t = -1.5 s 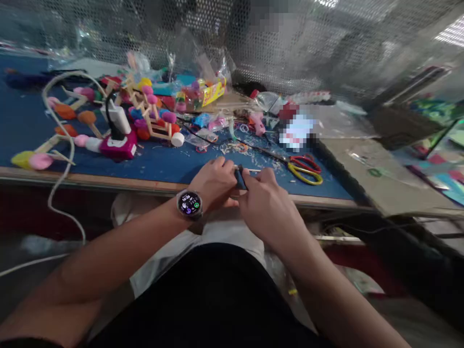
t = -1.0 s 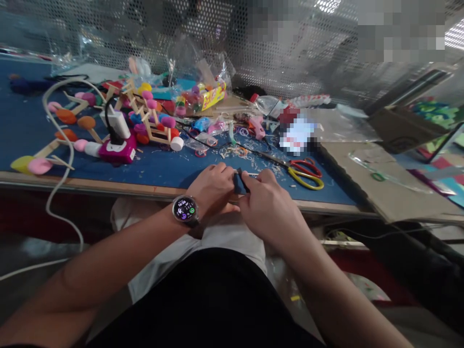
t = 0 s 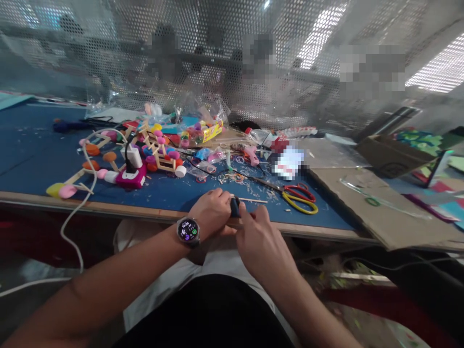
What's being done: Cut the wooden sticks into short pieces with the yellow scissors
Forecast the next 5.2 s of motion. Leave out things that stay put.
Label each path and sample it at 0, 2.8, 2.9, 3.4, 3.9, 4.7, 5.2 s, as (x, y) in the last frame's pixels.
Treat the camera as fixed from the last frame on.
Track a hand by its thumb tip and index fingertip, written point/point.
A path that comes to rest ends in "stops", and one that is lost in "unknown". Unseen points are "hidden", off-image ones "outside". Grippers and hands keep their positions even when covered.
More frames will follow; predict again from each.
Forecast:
yellow and red handled scissors: (286, 193) hidden (267, 170) (268, 173) (266, 179) (267, 173) (266, 175)
long thin wooden stick: (248, 200) (245, 132) (247, 133) (250, 133) stops
utility knife: (235, 207) (243, 171) stops
left hand: (236, 230)/(226, 207) (228, 149)/(229, 150) (229, 152)/(230, 151) (231, 154)/(235, 149) (233, 153)/(235, 152) (235, 148)/(236, 149) (235, 149)/(235, 149)

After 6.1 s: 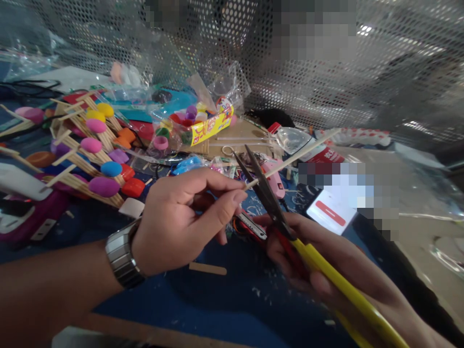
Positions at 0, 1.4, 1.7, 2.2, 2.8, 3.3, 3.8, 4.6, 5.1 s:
yellow and red handled scissors: (302, 249) (299, 252) (298, 252) (298, 255) (306, 265) (273, 238) (271, 246) (273, 253) (266, 247)
long thin wooden stick: (289, 160) (286, 161) (285, 162) (290, 165) (283, 191) (256, 170) (264, 175) (275, 178) (270, 176)
left hand: (240, 196)/(242, 196) (242, 194)/(245, 197) (245, 199)/(249, 199) (246, 205)/(250, 205) (250, 211)/(256, 215) (234, 182)/(237, 188) (238, 195)/(235, 191) (235, 195)/(220, 209) (232, 197)/(222, 205)
right hand: (309, 268)/(265, 216) (298, 272)/(261, 218) (300, 270)/(262, 217) (288, 258)/(252, 220) (287, 263)/(252, 232) (236, 237)/(239, 220) (236, 242)/(238, 230) (235, 287)/(233, 236) (234, 270)/(230, 233)

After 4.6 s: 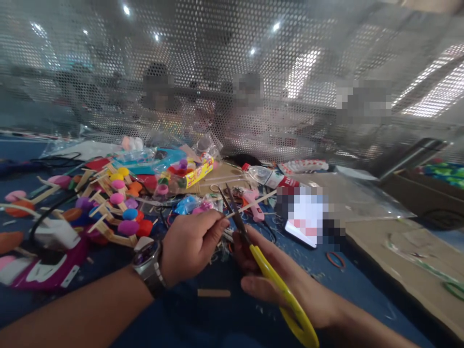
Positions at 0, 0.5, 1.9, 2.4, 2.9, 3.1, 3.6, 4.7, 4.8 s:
right hand: (236, 285)/(232, 254) (237, 281)/(230, 253) (250, 263)/(228, 230) (258, 267)/(231, 231) (254, 262)/(228, 234) (244, 259)/(226, 235) (240, 259)/(227, 247) (249, 268)/(228, 248) (249, 266)/(227, 243)

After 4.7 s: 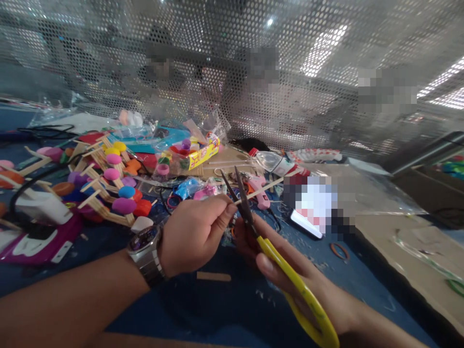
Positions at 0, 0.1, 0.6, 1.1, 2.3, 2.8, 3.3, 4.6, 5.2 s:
left hand: (233, 205)/(227, 223) (233, 206)/(226, 224) (234, 206)/(223, 225) (233, 205)/(223, 225) (232, 205)/(222, 229) (232, 205)/(218, 230) (231, 203)/(217, 229) (232, 203)/(220, 234) (233, 203)/(216, 229)
right hand: (254, 255)/(229, 233) (255, 253)/(228, 227) (258, 249)/(230, 221) (252, 244)/(229, 220) (257, 250)/(233, 214) (252, 247)/(230, 216) (252, 247)/(227, 220) (256, 251)/(228, 224) (247, 247)/(226, 225)

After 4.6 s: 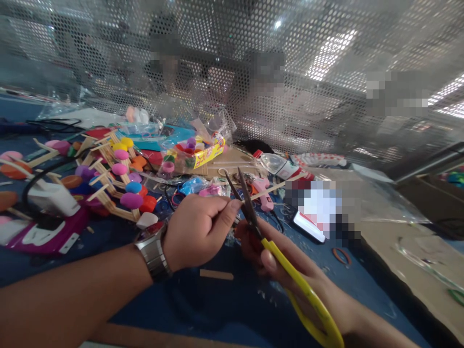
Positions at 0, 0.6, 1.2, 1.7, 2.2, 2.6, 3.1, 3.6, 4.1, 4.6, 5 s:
left hand: (238, 202)/(225, 232) (240, 202)/(221, 227) (238, 201)/(225, 223) (239, 202)/(225, 224) (239, 201)/(232, 218) (239, 200)/(232, 216) (238, 201)/(231, 221) (238, 201)/(231, 221) (238, 200)/(235, 215) stops
right hand: (261, 250)/(233, 223) (253, 246)/(231, 224) (263, 244)/(238, 218) (263, 245)/(236, 219) (263, 244)/(240, 218) (264, 243)/(239, 218) (258, 242)/(238, 215) (260, 244)/(239, 216) (259, 243)/(236, 217) (259, 243)/(237, 219) (262, 242)/(239, 215)

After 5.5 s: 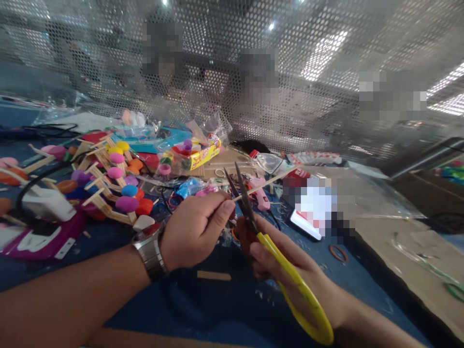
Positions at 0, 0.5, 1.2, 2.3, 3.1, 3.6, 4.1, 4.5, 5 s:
yellow and red handled scissors: (268, 246) (269, 246) (275, 245) (278, 242) (278, 239) (259, 238) (285, 218) (263, 235) (262, 236)
long thin wooden stick: (263, 184) (262, 184) (262, 185) (254, 183) (251, 180) (254, 180) (247, 181) (241, 182) (241, 182)
left hand: (233, 201)/(228, 222) (230, 197)/(225, 218) (231, 196)/(225, 220) (228, 192)/(221, 215) (228, 190)/(223, 214) (228, 191)/(224, 215) (218, 180)/(216, 204) (230, 193)/(230, 214) (229, 192)/(229, 213)
right hand: (254, 242)/(233, 219) (254, 239)/(239, 240) (263, 239)/(242, 244) (266, 235)/(244, 237) (274, 224)/(252, 240) (237, 235)/(238, 228) (264, 209)/(254, 212) (251, 230)/(238, 229) (246, 233)/(236, 232)

